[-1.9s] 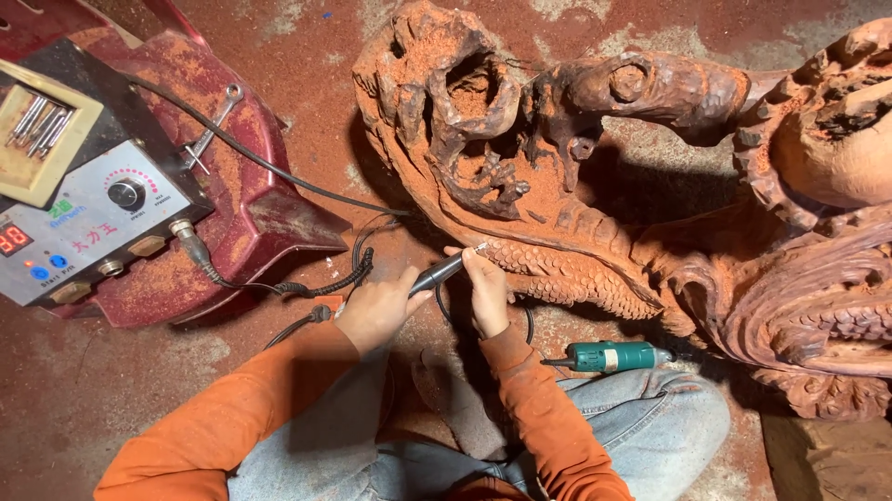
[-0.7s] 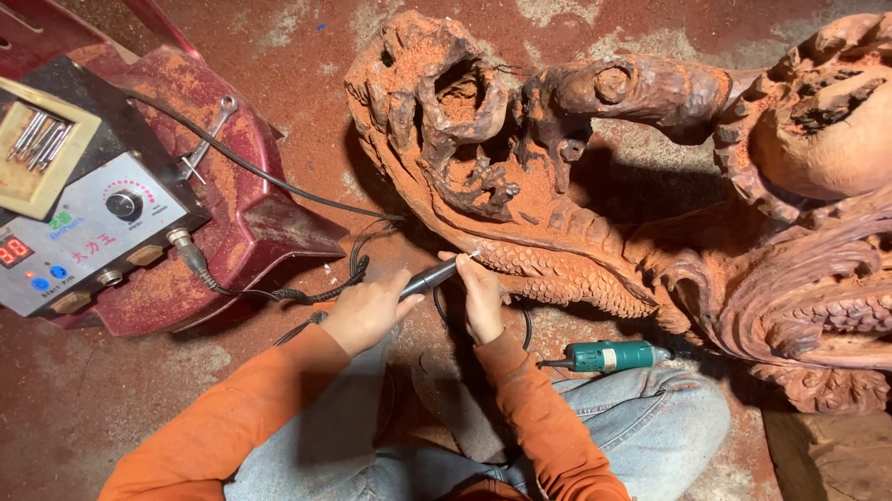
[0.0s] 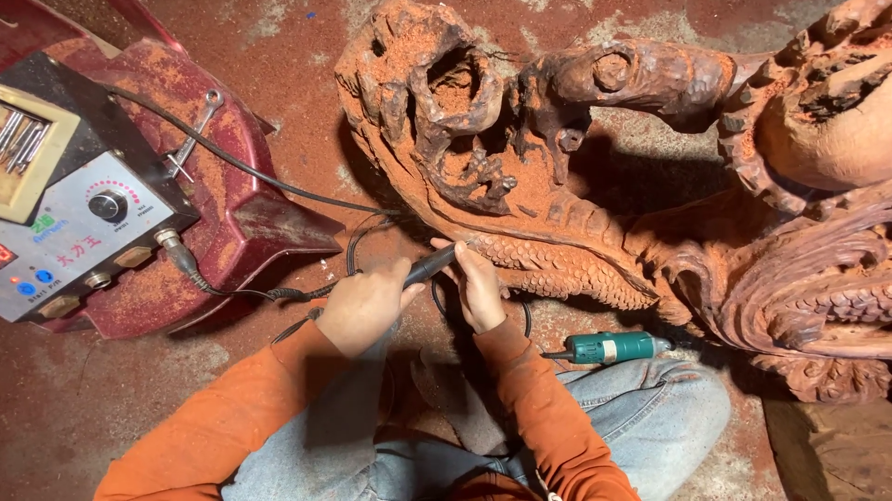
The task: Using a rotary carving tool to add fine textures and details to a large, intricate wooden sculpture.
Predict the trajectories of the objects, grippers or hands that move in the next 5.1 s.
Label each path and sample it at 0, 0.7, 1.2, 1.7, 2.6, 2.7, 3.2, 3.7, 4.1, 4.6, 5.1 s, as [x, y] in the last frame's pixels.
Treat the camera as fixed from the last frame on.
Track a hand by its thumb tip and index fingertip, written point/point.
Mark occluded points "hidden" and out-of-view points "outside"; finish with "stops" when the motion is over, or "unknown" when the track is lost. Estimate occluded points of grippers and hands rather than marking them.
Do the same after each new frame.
black rotary carving handpiece: [428, 266] [431, 278] [433, 283] [433, 279] [435, 279] [435, 279] [438, 283] stops
left hand: [413, 288]/[397, 279] [418, 306]/[400, 300] [419, 307]/[403, 300] [417, 303]/[408, 290] [419, 306]/[411, 290] [418, 305]/[408, 292] [415, 307]/[407, 294] [422, 312]/[411, 300] [422, 314]/[410, 303] stops
right hand: [459, 243]/[438, 245] [454, 255]/[439, 244] [459, 262]/[445, 250] [456, 259]/[448, 268] [459, 259]/[456, 275] stops

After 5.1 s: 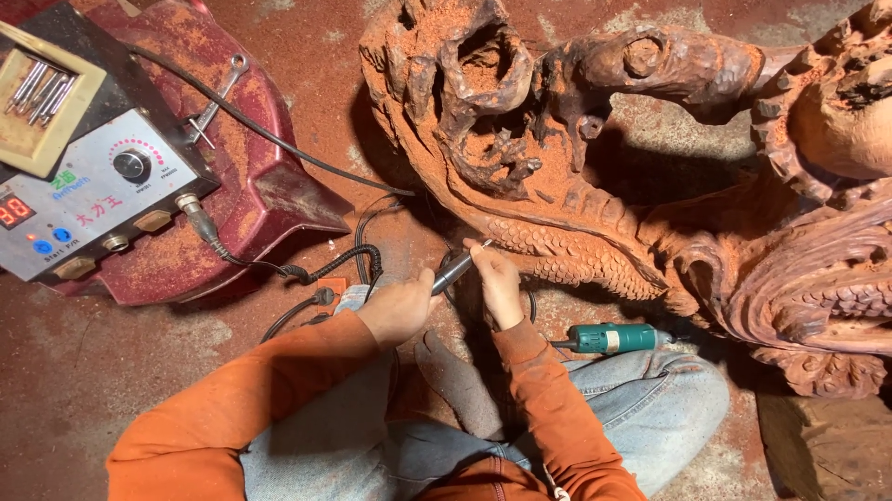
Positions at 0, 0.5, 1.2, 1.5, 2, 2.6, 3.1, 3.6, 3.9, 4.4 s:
black rotary carving handpiece: [450, 273] [451, 269] [456, 252] [457, 250] [455, 252] [455, 272] [455, 256] [453, 246] [452, 246] [450, 268]
left hand: [436, 301]/[423, 292] [429, 285]/[420, 276] [438, 265]/[427, 247] [437, 265]/[427, 247] [433, 266]/[424, 249] [442, 298]/[428, 284] [430, 265]/[422, 252] [427, 253]/[425, 229] [425, 252]/[424, 229] [426, 289]/[417, 276]
right hand: [474, 249]/[464, 257] [483, 253]/[474, 247] [491, 244]/[480, 245] [493, 245]/[482, 245] [487, 243]/[476, 247] [482, 253]/[475, 272] [482, 247]/[469, 250] [484, 244]/[470, 240] [485, 244]/[470, 239] [480, 254]/[469, 252]

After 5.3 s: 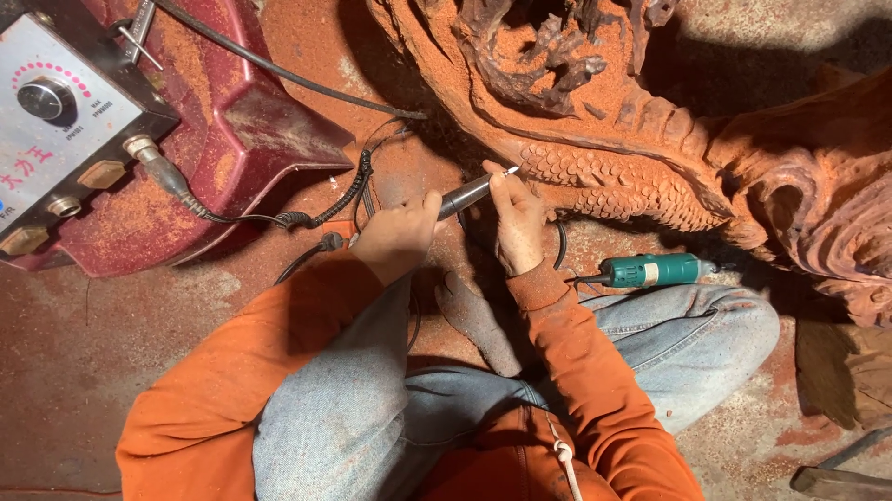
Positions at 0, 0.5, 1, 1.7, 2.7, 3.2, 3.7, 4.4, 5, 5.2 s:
black rotary carving handpiece: [463, 198] [464, 195] [463, 195] [476, 210] [510, 226] [576, 238] [523, 227] [515, 228] [523, 237] [522, 235]
left hand: [442, 220]/[428, 213] [442, 217]/[430, 212] [444, 223]/[427, 211] [453, 237]/[439, 215] [490, 248]/[479, 236] [551, 263]/[542, 245] [503, 251]/[493, 229] [489, 249]/[480, 225] [494, 256]/[491, 230] [493, 256]/[492, 228]
right hand: [496, 180]/[486, 168] [497, 175]/[485, 171] [501, 172]/[487, 187] [515, 194]/[504, 213] [558, 267]/[548, 253] [584, 270]/[570, 256] [549, 295]/[539, 282] [551, 304]/[542, 294] [544, 301]/[535, 292] [542, 301]/[533, 291]

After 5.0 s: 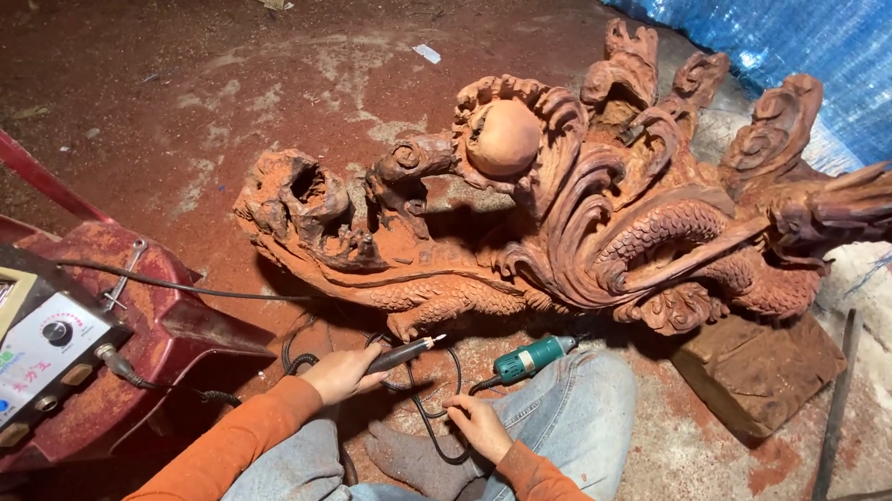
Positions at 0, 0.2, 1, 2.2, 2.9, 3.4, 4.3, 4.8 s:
black rotary carving handpiece: [399, 356] [399, 355] [397, 357] [398, 355] [445, 324] [476, 236] [482, 247] [493, 251]
left hand: [381, 377]/[375, 360] [380, 377]/[376, 359] [382, 378]/[377, 359] [381, 375]/[375, 360] [433, 346]/[421, 342] [478, 257]/[474, 225] [482, 267]/[488, 222] [488, 282]/[491, 235]
right hand: [453, 411]/[446, 407] [451, 411]/[444, 407] [451, 412]/[444, 408] [448, 412]/[442, 410] [469, 326]/[457, 321] [491, 207]/[469, 206] [487, 224]/[470, 241] [499, 230]/[477, 244]

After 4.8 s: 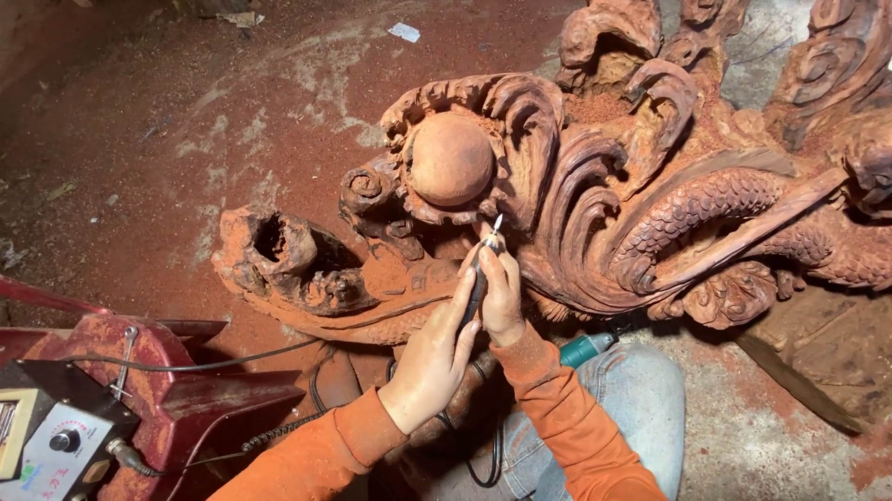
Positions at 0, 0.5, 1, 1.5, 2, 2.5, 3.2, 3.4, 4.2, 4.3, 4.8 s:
black rotary carving handpiece: [479, 283] [480, 281] [480, 281] [450, 273] [463, 279] [473, 286] [484, 284] [487, 283] stops
left hand: [474, 328]/[468, 271] [479, 329]/[468, 264] [478, 324]/[470, 264] [444, 310]/[446, 260] [456, 317]/[451, 262] [475, 333]/[461, 274] [489, 331]/[472, 265] [495, 328]/[473, 263] [504, 328]/[473, 268] [504, 327]/[475, 268] [517, 330]/[483, 265]
right hand: [487, 252]/[465, 270] [487, 247]/[467, 267] [488, 245]/[468, 263] [462, 246]/[437, 253] [471, 247]/[444, 260] [481, 250]/[459, 272] [486, 240]/[470, 254] [485, 239]/[462, 255] [481, 240]/[463, 244] [482, 239]/[464, 247] [485, 238]/[465, 260]

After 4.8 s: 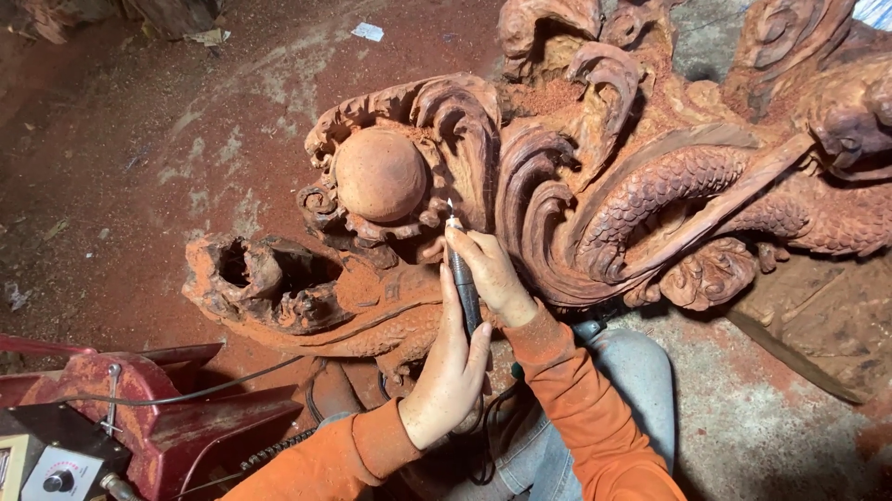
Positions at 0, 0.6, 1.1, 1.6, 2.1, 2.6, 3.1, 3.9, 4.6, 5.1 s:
black rotary carving handpiece: [463, 281] [468, 281] [463, 281] [458, 281] [443, 281] [441, 280] [440, 283] [441, 284] [451, 336] [440, 385]
left hand: [487, 329]/[448, 265] [496, 334]/[451, 267] [496, 336]/[444, 271] [473, 331]/[437, 255] [448, 330]/[426, 264] [444, 330]/[425, 267] [446, 333]/[423, 269] [448, 334]/[420, 264] [435, 393]/[436, 313] [427, 429]/[427, 360]
right hand: [452, 234]/[437, 258] [457, 234]/[448, 268] [450, 233]/[436, 270] [456, 235]/[437, 264] [449, 235]/[428, 262] [446, 237]/[426, 265] [447, 239]/[424, 263] [445, 240]/[425, 268] [467, 302]/[450, 315] [452, 351]/[434, 362]

